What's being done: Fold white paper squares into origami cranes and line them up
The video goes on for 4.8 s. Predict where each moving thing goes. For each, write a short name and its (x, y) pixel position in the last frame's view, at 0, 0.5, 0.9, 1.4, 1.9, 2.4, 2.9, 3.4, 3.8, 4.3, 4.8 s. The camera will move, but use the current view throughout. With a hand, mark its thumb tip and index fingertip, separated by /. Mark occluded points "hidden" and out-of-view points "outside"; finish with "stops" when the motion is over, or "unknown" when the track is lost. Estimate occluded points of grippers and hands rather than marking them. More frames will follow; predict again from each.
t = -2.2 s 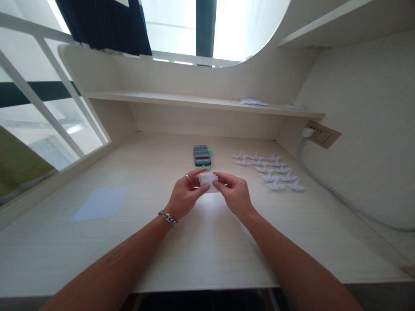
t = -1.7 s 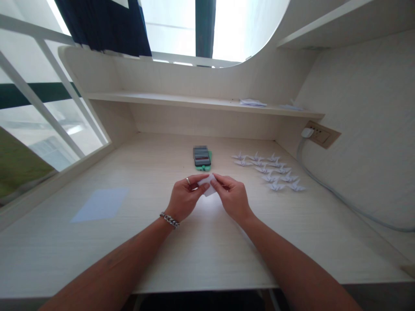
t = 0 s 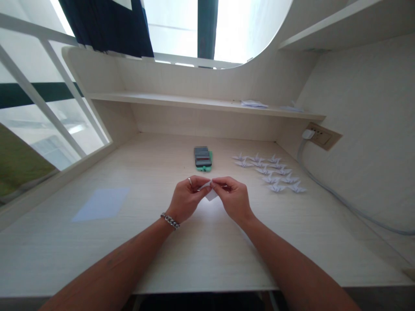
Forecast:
small folded white paper square: (210, 190) (210, 191) (210, 190) (210, 191) (210, 192) (210, 185) (213, 185) (215, 182) (216, 182) (213, 187) (213, 189)
left hand: (213, 188)/(210, 184) (213, 189)/(209, 185) (212, 189)/(209, 182) (211, 187)/(211, 183) (211, 188)/(208, 180) (212, 188)/(206, 179) (213, 189)/(206, 180) (211, 188)/(205, 178) (207, 182)/(204, 175) (213, 189)/(207, 195) (212, 187)/(208, 193)
right hand: (213, 184)/(211, 182) (213, 185)/(210, 183) (212, 185)/(210, 180) (212, 184)/(209, 180) (210, 185)/(208, 183) (215, 179)/(215, 180) (211, 186)/(216, 179) (215, 183)/(219, 178) (215, 182)/(220, 178) (211, 186)/(216, 182) (211, 188)/(216, 182)

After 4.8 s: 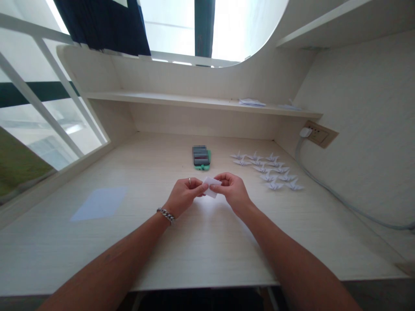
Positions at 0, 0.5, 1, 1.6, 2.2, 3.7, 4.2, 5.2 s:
small folded white paper square: (211, 187) (208, 190) (207, 191) (210, 189) (209, 191) (207, 187) (204, 180) (206, 184)
left hand: (210, 185)/(206, 191) (208, 184)/(204, 189) (206, 178)/(204, 184) (210, 191)/(205, 195) (210, 193)/(201, 197) (210, 190)/(204, 196) (208, 183)/(203, 190) (211, 186)/(206, 194)
right hand: (209, 186)/(215, 180) (207, 190)/(212, 184) (207, 192)/(211, 184) (208, 189)/(213, 182) (210, 185)/(214, 181) (208, 185)/(212, 182) (204, 189)/(211, 193) (212, 179)/(215, 182)

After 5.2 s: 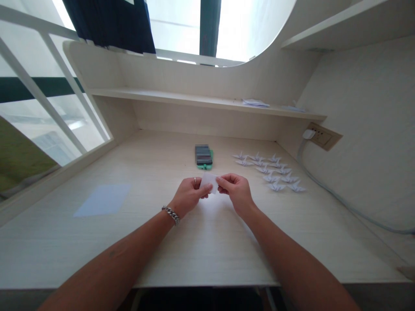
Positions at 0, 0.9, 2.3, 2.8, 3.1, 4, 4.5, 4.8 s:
small folded white paper square: (209, 183) (206, 186) (214, 189) (213, 193) stops
left hand: (214, 186)/(209, 193) (212, 184)/(208, 184) (209, 182)/(205, 184) (213, 187)/(211, 187) stops
right hand: (216, 178)/(218, 182) (211, 189)/(214, 192) (219, 181)/(218, 185) (218, 184)/(217, 187) (215, 185)/(214, 188) (215, 182)/(213, 184) (214, 185)/(215, 191) (216, 184)/(216, 189)

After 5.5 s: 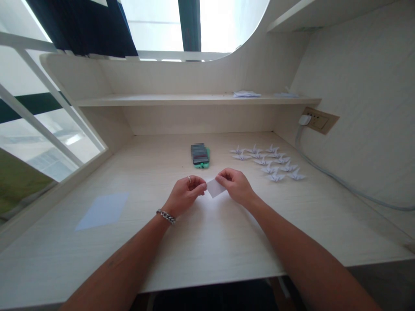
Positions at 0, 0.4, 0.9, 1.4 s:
small folded white paper square: (215, 187) (212, 188) (200, 180) (209, 181)
left hand: (208, 185)/(206, 188) (209, 184)/(208, 184) (200, 174)/(197, 177) (209, 186)/(205, 186)
right hand: (217, 177)/(218, 182) (213, 179)/(214, 183) (210, 188)/(211, 193) (213, 179)/(214, 181)

